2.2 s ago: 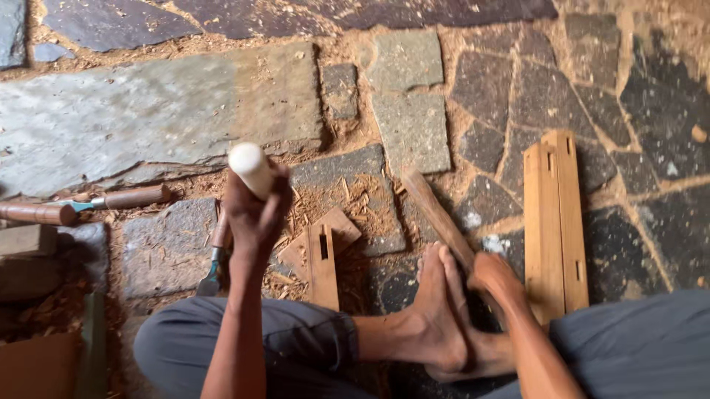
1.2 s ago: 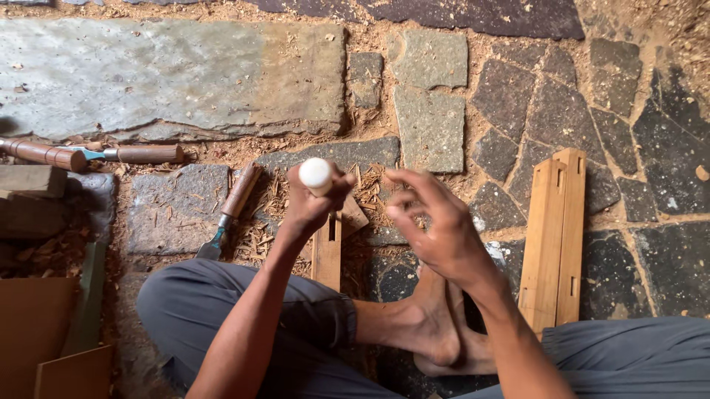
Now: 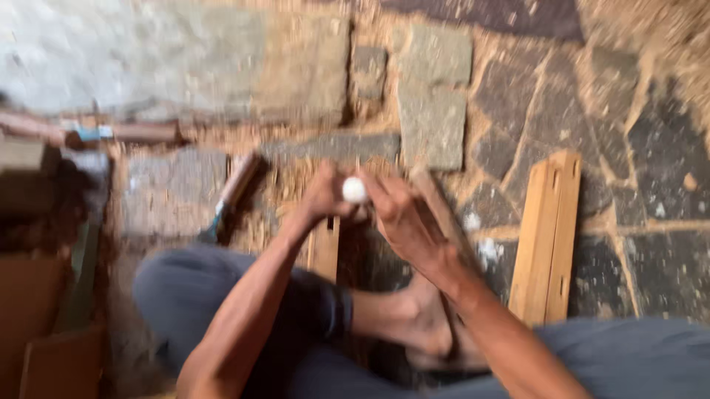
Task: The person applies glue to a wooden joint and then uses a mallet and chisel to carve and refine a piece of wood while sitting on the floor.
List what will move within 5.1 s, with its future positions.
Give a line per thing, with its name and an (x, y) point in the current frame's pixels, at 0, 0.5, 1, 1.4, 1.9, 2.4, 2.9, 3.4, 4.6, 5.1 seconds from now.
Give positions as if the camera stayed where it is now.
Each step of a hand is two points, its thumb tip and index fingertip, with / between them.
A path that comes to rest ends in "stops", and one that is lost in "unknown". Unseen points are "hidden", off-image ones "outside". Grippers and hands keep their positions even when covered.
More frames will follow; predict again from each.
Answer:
white-handled chisel: (352, 194) (372, 211) (379, 219) (377, 226) (359, 210) (355, 131) (350, 206) (336, 183) (345, 215) (346, 170)
left hand: (368, 216)/(364, 195) (382, 234)/(382, 214) (388, 242)/(391, 226) (384, 245)/(381, 229) (374, 213)/(368, 198) (375, 131)/(372, 140) (364, 201)/(364, 197) (361, 184)/(342, 171) (369, 212)/(359, 199) (369, 141)/(369, 148)
right hand: (384, 196)/(359, 170) (384, 224)/(369, 197) (382, 233)/(397, 197) (370, 231)/(394, 217) (349, 194)/(367, 198) (342, 113)/(355, 124) (330, 195)/(356, 188) (324, 170)/(337, 172) (327, 199)/(351, 194) (343, 131)/(356, 144)

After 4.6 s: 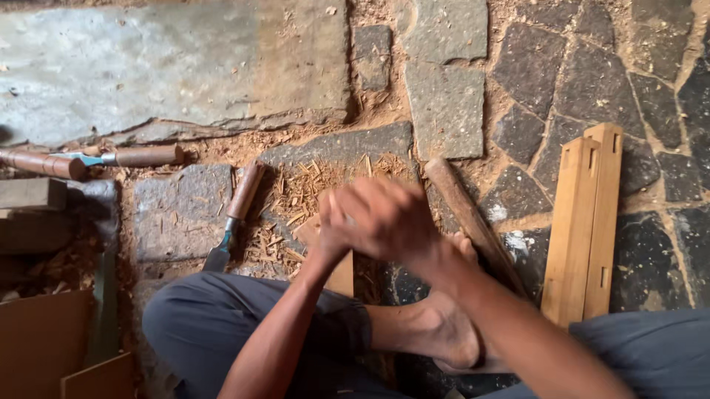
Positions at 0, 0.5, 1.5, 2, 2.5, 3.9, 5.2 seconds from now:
white-handled chisel: (344, 222) (342, 168) (342, 165) (336, 82) (378, 159) (361, 150) (367, 211)
left hand: (373, 211)/(359, 197) (363, 133)/(364, 140) (362, 108)/(355, 133) (364, 88)/(362, 94) (408, 166)/(407, 156) (393, 150)/(389, 140) (377, 228)/(366, 194)
right hand: (318, 214)/(345, 204) (333, 126)/(349, 138) (330, 107)/(347, 117) (337, 80)/(337, 61) (369, 143)/(383, 128) (348, 128)/(362, 115) (351, 206)/(363, 189)

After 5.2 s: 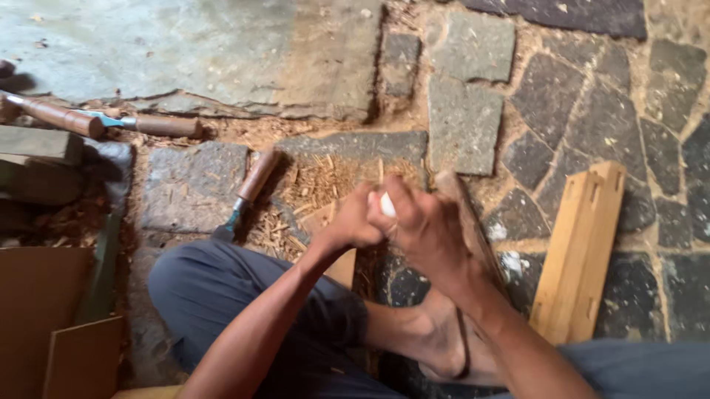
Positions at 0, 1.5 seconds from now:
white-handled chisel: (383, 208) (304, 241)
left hand: (388, 227)/(381, 192) (323, 231)/(318, 229)
right hand: (372, 199)/(385, 185) (375, 251)/(378, 237)

